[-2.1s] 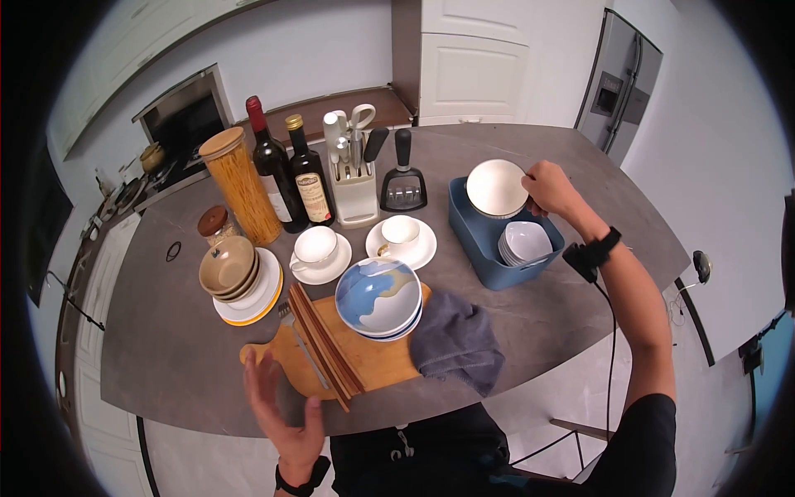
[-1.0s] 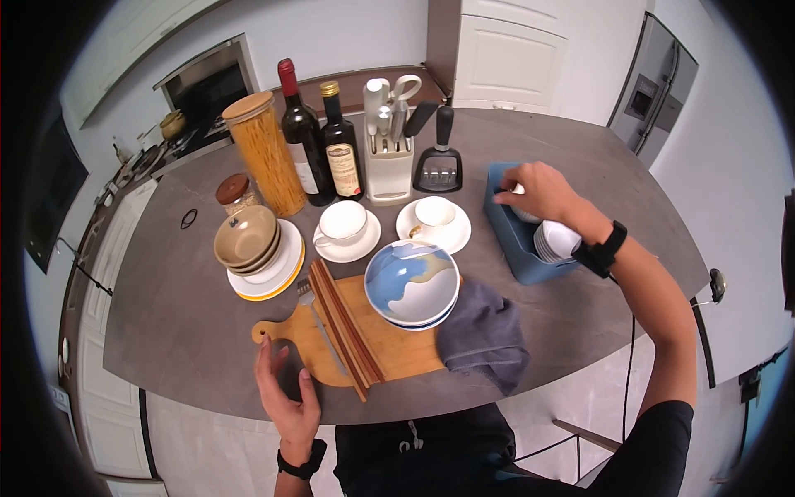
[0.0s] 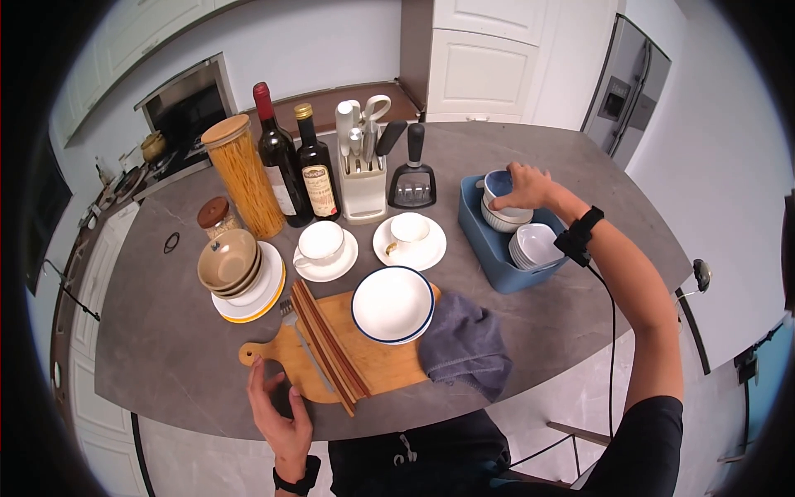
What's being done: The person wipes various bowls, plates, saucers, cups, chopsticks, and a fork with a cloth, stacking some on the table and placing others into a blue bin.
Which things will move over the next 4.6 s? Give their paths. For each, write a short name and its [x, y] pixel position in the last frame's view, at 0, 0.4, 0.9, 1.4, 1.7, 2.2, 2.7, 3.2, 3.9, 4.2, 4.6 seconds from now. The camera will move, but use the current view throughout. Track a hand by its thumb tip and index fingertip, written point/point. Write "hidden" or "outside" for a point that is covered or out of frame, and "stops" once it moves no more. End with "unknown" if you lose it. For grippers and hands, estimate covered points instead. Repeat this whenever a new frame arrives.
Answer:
blue patterned bowl: [504, 191] [504, 203] [497, 214] [497, 214] [497, 214] [497, 214] [497, 214] [497, 214] hidden hidden hidden
white bowl with blue rim: [393, 304] [393, 304] [393, 304] [385, 301] [456, 191] [506, 197] [499, 208] [499, 208] [499, 208] [499, 208] hidden
pale blue-white bowl: hidden hidden hidden hidden [394, 305] [394, 305] [394, 305] [390, 288] [510, 193] [510, 194] [501, 204]
right hand: [492, 208]/[512, 176] [492, 221]/[513, 187] [415, 295]/[405, 212] [395, 337]/[370, 267] [452, 216]/[458, 162] [496, 209]/[509, 178] [426, 303]/[416, 219] [402, 327]/[379, 254] [500, 201]/[512, 172] [500, 204]/[510, 172] [424, 289]/[416, 218]

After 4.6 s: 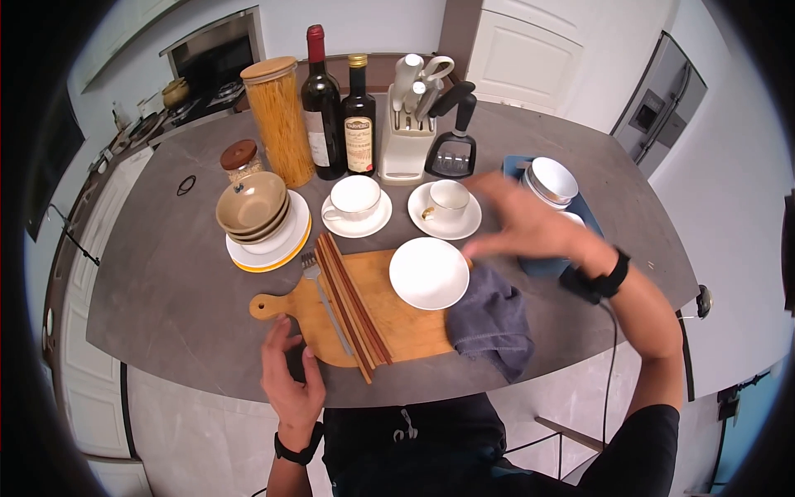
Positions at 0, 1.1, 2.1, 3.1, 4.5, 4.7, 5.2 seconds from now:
round white bowl: [429, 273] [554, 176] stops
white square dish: [571, 220] [571, 220] [552, 230] [522, 229] [419, 364] [399, 380] [392, 372]
stack of white square dishes: [565, 241] [565, 241] [552, 234] [515, 224] [450, 268] stops
gray-purple cloth: [489, 319] [489, 319] [489, 319] [489, 319] [489, 319] [489, 319] [539, 314]
left hand: [304, 350]/[288, 323] [302, 350]/[286, 321] [301, 353]/[279, 324] [306, 352]/[286, 323] [365, 383]/[401, 340] [347, 364]/[405, 342] [341, 369]/[390, 341]
right hand: [469, 255]/[467, 183] [537, 184]/[555, 157] [535, 241]/[574, 212] [507, 252]/[532, 183] [431, 320]/[431, 316] [457, 333]/[459, 318] [573, 306]/[552, 298]

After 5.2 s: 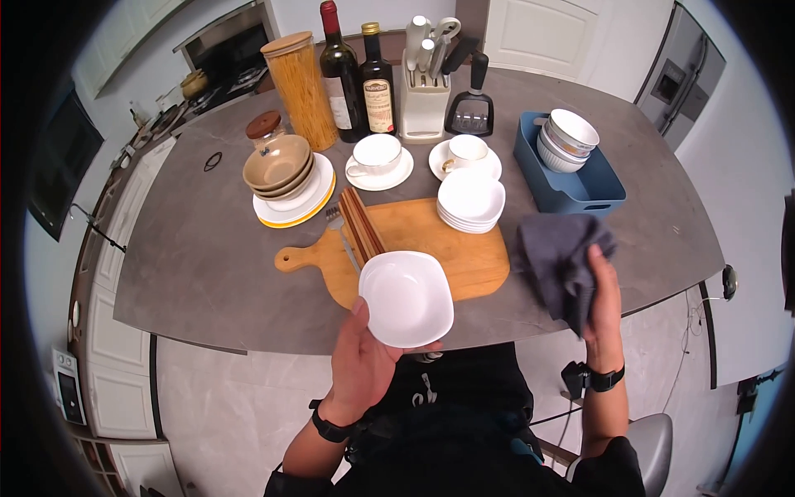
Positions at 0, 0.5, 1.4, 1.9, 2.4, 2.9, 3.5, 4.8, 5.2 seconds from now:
white square dish: [406, 298] [423, 311] [459, 380] [453, 349] [402, 312] [497, 259] [583, 190] [582, 191] [575, 189]
gray-purple cloth: [562, 263] [448, 308] [446, 336] [484, 326] [464, 264] [475, 275] stops
left hand: [355, 296]/[407, 276] [408, 305]/[426, 271] [454, 378]/[448, 321] [456, 372]/[441, 308] [383, 331]/[383, 295] [443, 356]/[412, 275] [420, 339]/[391, 284] [406, 356]/[379, 306] [399, 360]/[370, 310]
right hand: [594, 250]/[573, 244] [476, 352]/[442, 308] [460, 349]/[435, 298] [464, 328]/[476, 313] [460, 304]/[460, 248] [528, 240]/[522, 242] [600, 189]/[602, 182] [561, 190]/[576, 190] [577, 193]/[579, 191]

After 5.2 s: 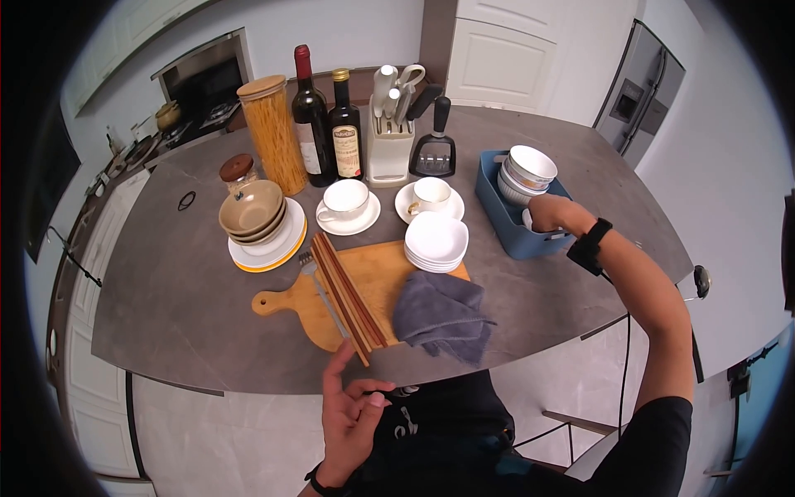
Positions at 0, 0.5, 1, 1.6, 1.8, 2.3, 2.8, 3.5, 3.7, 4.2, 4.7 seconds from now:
white square dish: [437, 237] [431, 235] [382, 364] [381, 393] [433, 427] [409, 401] [402, 379] [383, 371] [396, 367] [421, 430] [387, 364]
gray-purple cloth: [442, 314] [442, 314] [442, 314] [449, 356] [459, 364] [483, 362] [434, 357] [414, 384] [469, 384] [419, 401] [444, 318]
left hand: [380, 395]/[349, 350] [388, 396]/[359, 347] [325, 349]/[382, 323] [353, 409]/[383, 342] [417, 464]/[459, 391] [353, 388]/[427, 360] [393, 365]/[408, 341] [375, 392]/[380, 331] [352, 361]/[392, 335] [404, 398]/[426, 379] [362, 386]/[376, 337]
right hand: [538, 225]/[540, 222] [439, 275]/[439, 213] [410, 390]/[369, 320] [444, 331]/[436, 321] [472, 362]/[458, 348] [498, 359]/[475, 335] [428, 404]/[417, 372] [434, 423]/[410, 383] [524, 336]/[460, 340] [420, 397]/[400, 360] [442, 300]/[445, 276]

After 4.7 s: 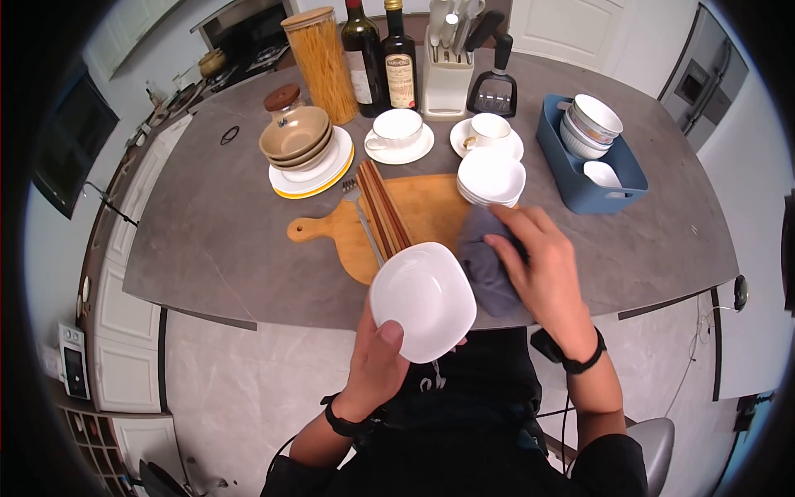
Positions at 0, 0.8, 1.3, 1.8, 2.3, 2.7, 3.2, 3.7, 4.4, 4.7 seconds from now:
white square dish: [422, 302] [619, 146] [606, 174] stops
white square dish: [492, 175] [492, 175] [492, 175] [492, 175] [486, 175] [487, 171] [400, 305] [393, 316] [466, 328] [464, 303]
gray-purple cloth: [492, 261] [479, 252] [479, 252] [479, 252] [479, 252] [479, 252] [479, 252] [480, 268] [533, 297] [512, 286]
left hand: [389, 323]/[415, 271] [420, 319]/[419, 253] [414, 315]/[406, 260] [424, 324]/[410, 267] [421, 334]/[405, 275] [418, 329]/[408, 276] [381, 308]/[401, 285] [360, 313]/[382, 291] [406, 293]/[459, 285] [420, 290]/[466, 278]
right hand: [494, 237]/[500, 211] [638, 142]/[640, 145] [623, 180]/[626, 171] [615, 170]/[622, 156] [487, 209]/[493, 142] [495, 202]/[490, 135] [450, 231]/[420, 208] [497, 252]/[489, 226] [537, 309]/[520, 281] [496, 337]/[511, 305]

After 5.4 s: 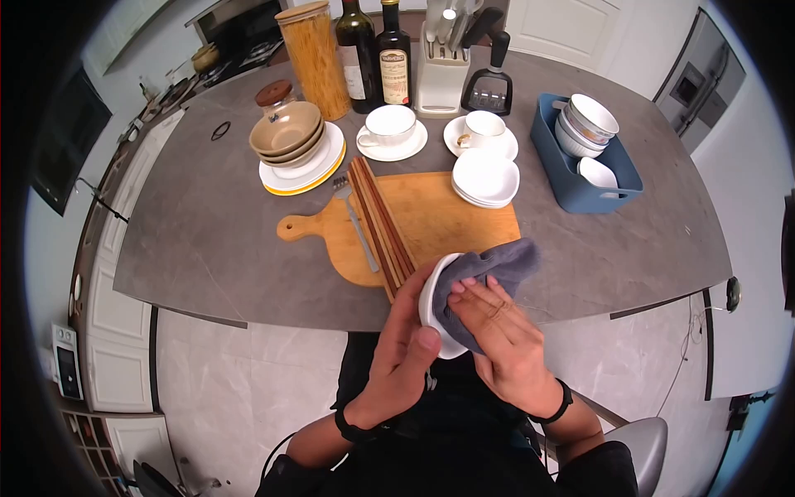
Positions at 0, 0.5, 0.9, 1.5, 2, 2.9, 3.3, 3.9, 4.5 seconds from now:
white square dish: [443, 307] [451, 319] [437, 334] [420, 296] [614, 154] [599, 173] [593, 171] [603, 173] [602, 174]
gray-purple cloth: [484, 286] [540, 281] [471, 303] [487, 251] stops
left hand: [431, 330]/[432, 261] [405, 304]/[443, 281] [421, 341]/[426, 285] [368, 305]/[409, 277] [424, 342]/[417, 263] [427, 337]/[404, 272] [426, 342]/[406, 278] [413, 348]/[393, 284] [399, 337]/[387, 277]
right hand: [472, 329]/[459, 300] [525, 338]/[540, 296] [475, 331]/[472, 281] [488, 282]/[486, 257] [640, 155]/[641, 158] [597, 167]/[611, 162] [577, 181]/[594, 173] [580, 172]/[600, 157] [482, 205]/[483, 133]

